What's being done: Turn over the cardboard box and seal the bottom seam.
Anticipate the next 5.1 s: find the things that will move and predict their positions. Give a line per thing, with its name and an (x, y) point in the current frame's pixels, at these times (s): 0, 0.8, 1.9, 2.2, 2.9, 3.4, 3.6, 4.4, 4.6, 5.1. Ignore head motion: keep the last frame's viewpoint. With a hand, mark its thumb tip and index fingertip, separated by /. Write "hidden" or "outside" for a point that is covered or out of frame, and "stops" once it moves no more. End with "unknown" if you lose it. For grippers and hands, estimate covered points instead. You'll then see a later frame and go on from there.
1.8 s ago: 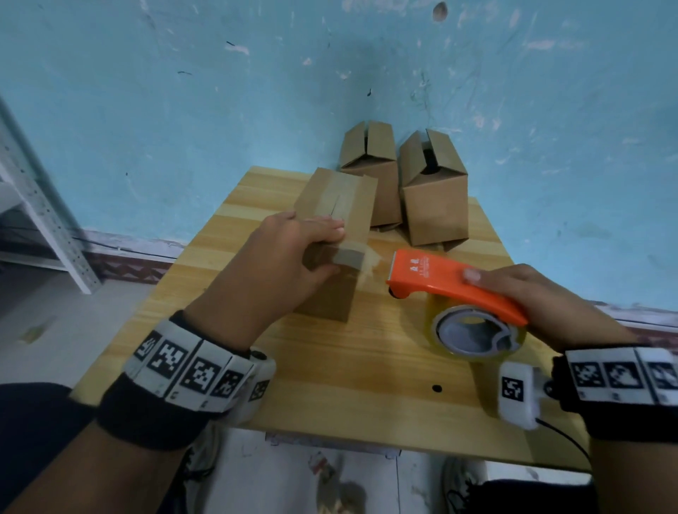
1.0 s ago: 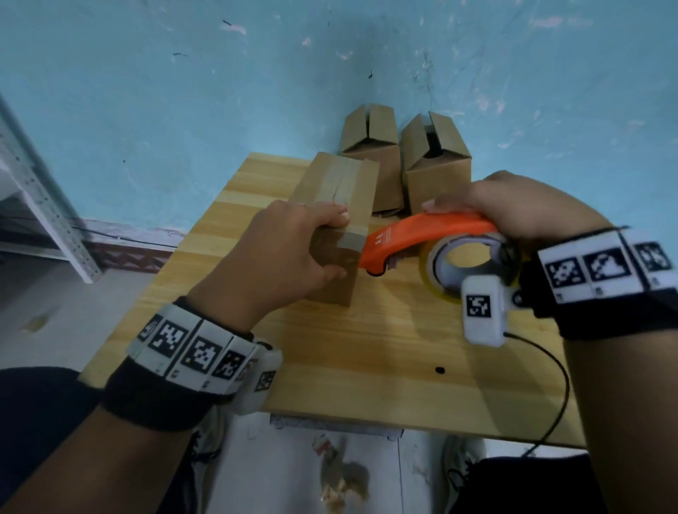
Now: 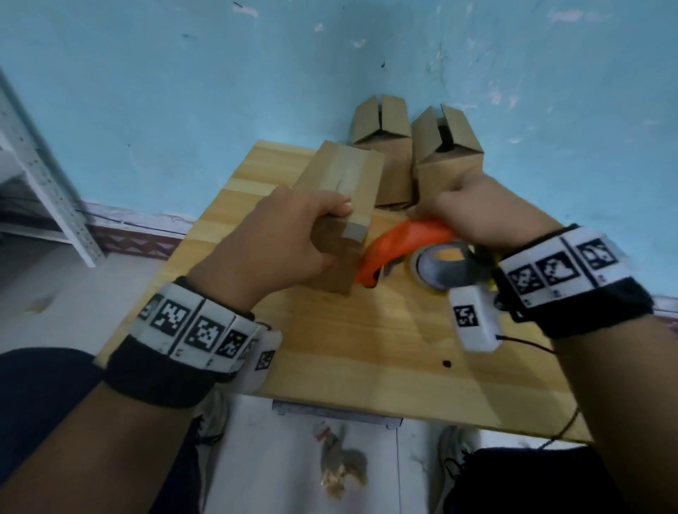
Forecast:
brown cardboard box: (339, 215) (343, 219) (355, 226) (355, 229) (349, 229) (347, 231) (346, 230) (353, 226) stops
orange tape dispenser with tape roll: (426, 252) (451, 268) (435, 305) stops
left hand: (334, 266)/(349, 206) (354, 253)/(362, 202) (378, 246)/(366, 214) (379, 248)/(366, 215) (374, 254)/(366, 216) (360, 245)/(369, 208) (338, 239)/(342, 195) (309, 225)/(308, 229) (306, 228)/(305, 213) (305, 221)/(298, 210)
right hand: (412, 211)/(435, 221) (440, 246)/(446, 249) (378, 258)/(384, 249) (380, 253)/(384, 249) (369, 246)/(384, 255) (371, 258)/(374, 214) (373, 257)/(371, 217) (383, 248)/(383, 208) (382, 249)/(382, 208) (388, 248)/(385, 212)

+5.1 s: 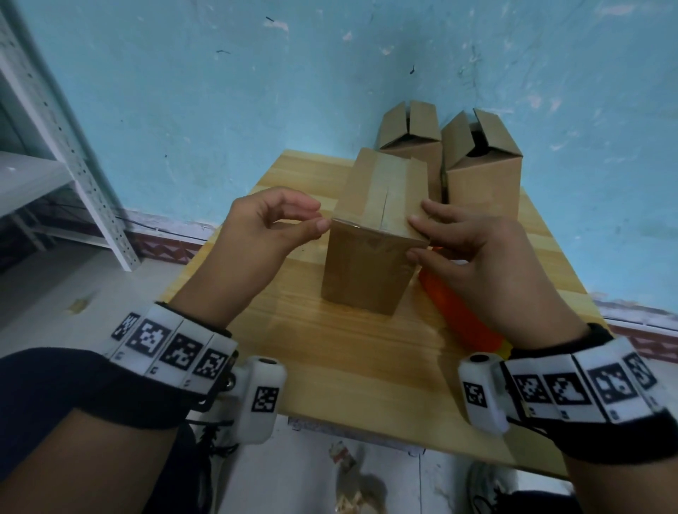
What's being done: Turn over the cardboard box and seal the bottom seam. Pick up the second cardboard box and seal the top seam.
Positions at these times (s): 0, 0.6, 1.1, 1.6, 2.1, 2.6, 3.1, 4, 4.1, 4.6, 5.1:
brown cardboard box: (375, 230) (383, 233) (396, 231) (378, 216) (389, 220) (335, 186) (334, 153) (301, 141) stops
brown cardboard box: (413, 149) (413, 149) (413, 149) (413, 149) (413, 149) (413, 149) (413, 149) (413, 149) (413, 149) (428, 156) (421, 145)
left hand: (324, 224)/(317, 212) (340, 244)/(315, 197) (337, 232)/(336, 209) (378, 272)/(389, 201) (394, 258)/(382, 197) (331, 220)/(338, 180) (325, 178)/(327, 139) (424, 147)/(383, 123) (443, 146)/(398, 125) (452, 128)/(400, 111) (446, 133)/(411, 102)
right hand: (413, 255)/(410, 216) (405, 265)/(402, 216) (425, 249)/(400, 216) (401, 257)/(387, 212) (412, 268)/(392, 217) (455, 244)/(445, 208) (465, 246)/(451, 228) (515, 232)/(488, 235) (520, 229)/(496, 230) (519, 236)/(494, 240) (527, 234)/(502, 238)

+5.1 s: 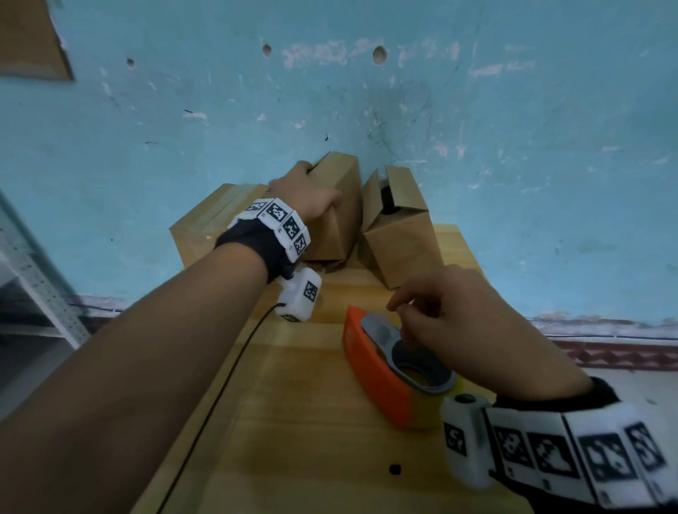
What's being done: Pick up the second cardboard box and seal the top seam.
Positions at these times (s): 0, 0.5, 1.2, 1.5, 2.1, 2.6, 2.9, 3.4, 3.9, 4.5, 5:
orange tape dispenser with tape roll: (397, 367) (397, 367) (400, 345) (446, 328) (461, 249) (415, 238) (392, 244) (361, 253) (351, 255) (364, 249) (354, 251)
brown cardboard box: (328, 210) (245, 199) (259, 315) (268, 324) (300, 333) (321, 351) (318, 354) (300, 360) stops
left hand: (343, 198)/(313, 172) (235, 179)/(208, 146) (183, 333)/(212, 267) (185, 341)/(219, 275) (214, 355)/(250, 285) (251, 373)/(288, 305) (259, 349)/(288, 310) (218, 248)/(258, 252) (201, 272)/(218, 266) (184, 310)/(186, 338) (187, 383)/(175, 392)
right hand: (403, 300)/(383, 306) (389, 313)/(376, 332) (402, 376)/(401, 372) (424, 289)/(447, 331) (481, 240)/(456, 252) (433, 216)/(407, 240) (397, 214)/(380, 249) (340, 207)/(336, 247) (280, 209)/(325, 251) (311, 206)/(325, 237) (321, 208)/(324, 253)

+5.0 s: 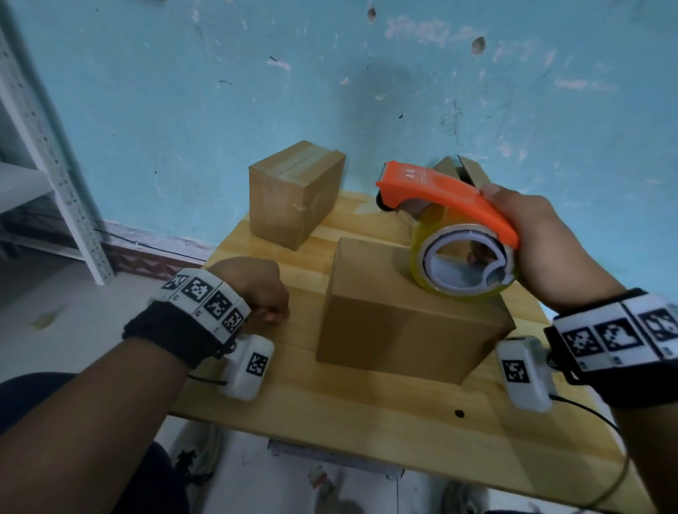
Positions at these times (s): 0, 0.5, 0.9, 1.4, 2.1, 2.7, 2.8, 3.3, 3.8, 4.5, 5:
orange tape dispenser with tape roll: (453, 228) (450, 231) (448, 230) (436, 231) (480, 235) (460, 242) (459, 242) (453, 243) (452, 244) (520, 254) (561, 272)
brown cardboard box: (409, 308) (409, 308) (409, 308) (409, 308) (409, 308) (409, 308) (409, 308) (409, 308) (409, 313) (408, 316) (385, 304)
left hand: (278, 317)/(271, 322) (295, 314)/(258, 319) (307, 295)/(256, 305) (356, 198)/(360, 207) (307, 206)/(309, 208) (306, 286)/(304, 283) (314, 290)/(314, 293) (325, 296)/(318, 307) (373, 349)/(358, 247) (357, 337)/(357, 252) (339, 328)/(342, 242)
right hand: (479, 184)/(468, 223) (477, 182)/(465, 227) (474, 180)/(460, 230) (463, 180)/(461, 227) (490, 182)/(484, 220) (467, 193)/(478, 234) (464, 191)/(490, 236) (450, 191)/(487, 234) (445, 192)/(493, 232) (519, 218)/(538, 243) (577, 247)/(555, 260)

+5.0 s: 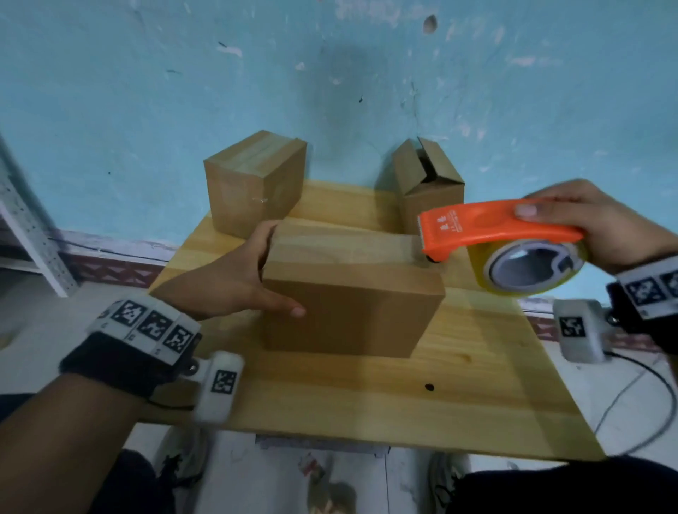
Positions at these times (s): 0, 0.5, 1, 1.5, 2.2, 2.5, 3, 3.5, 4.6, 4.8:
orange tape dispenser with tape roll: (509, 244) (491, 287) (512, 269) (569, 316) (530, 342) (507, 324) (451, 322) (468, 270) (417, 232) (391, 228)
brown cardboard box: (351, 289) (351, 290) (353, 298) (349, 297) (348, 300) (344, 302) (343, 296) (332, 260) (348, 271) (341, 270)
left hand: (304, 316)/(303, 231) (311, 319)/(307, 228) (303, 320)/(312, 235) (304, 322)/(313, 233) (309, 336)/(317, 241) (304, 341)/(315, 241) (307, 337)/(306, 241) (326, 306)/(318, 226) (355, 292)/(365, 230) (342, 289)/(355, 236)
right hand: (518, 219)/(506, 233) (510, 281)/(490, 279) (493, 230)/(529, 268) (555, 285)/(570, 321) (492, 303)/(535, 335) (456, 284)/(507, 312) (463, 285)/(495, 312) (501, 240)/(524, 291) (434, 171)/(438, 227) (404, 163)/(410, 211)

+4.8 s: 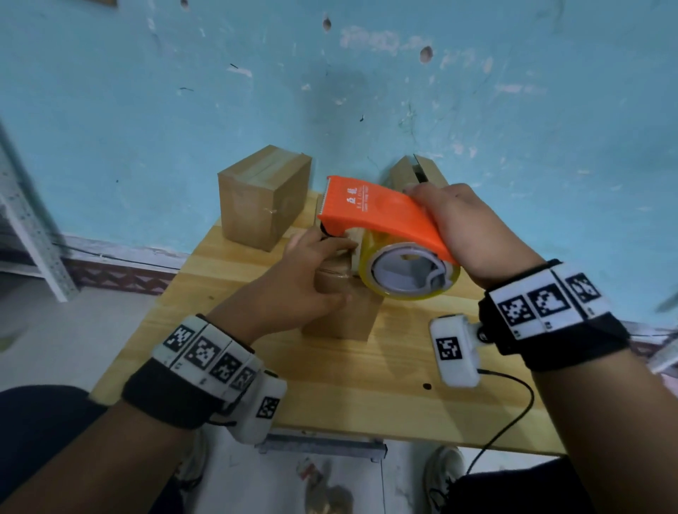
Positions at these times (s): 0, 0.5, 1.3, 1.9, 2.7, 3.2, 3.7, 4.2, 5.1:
orange tape dispenser with tape roll: (394, 240) (383, 241) (386, 240) (383, 242) (455, 245) (471, 266) (478, 283) (486, 303) (453, 314)
left hand: (348, 295)/(361, 246) (302, 218)/(323, 223) (300, 219)/(323, 218) (301, 227)/(324, 232) (300, 225)/(308, 232) (348, 236)/(345, 246) (330, 240)/(330, 251) (327, 253)/(328, 260) (309, 289)/(320, 302)
right hand: (406, 183)/(411, 225) (381, 184)/(403, 229) (396, 186)/(398, 212) (388, 185)/(405, 223) (461, 190)/(471, 228) (487, 239)/(479, 267) (485, 260)/(494, 289) (497, 278)/(503, 306) (461, 293)/(451, 315)

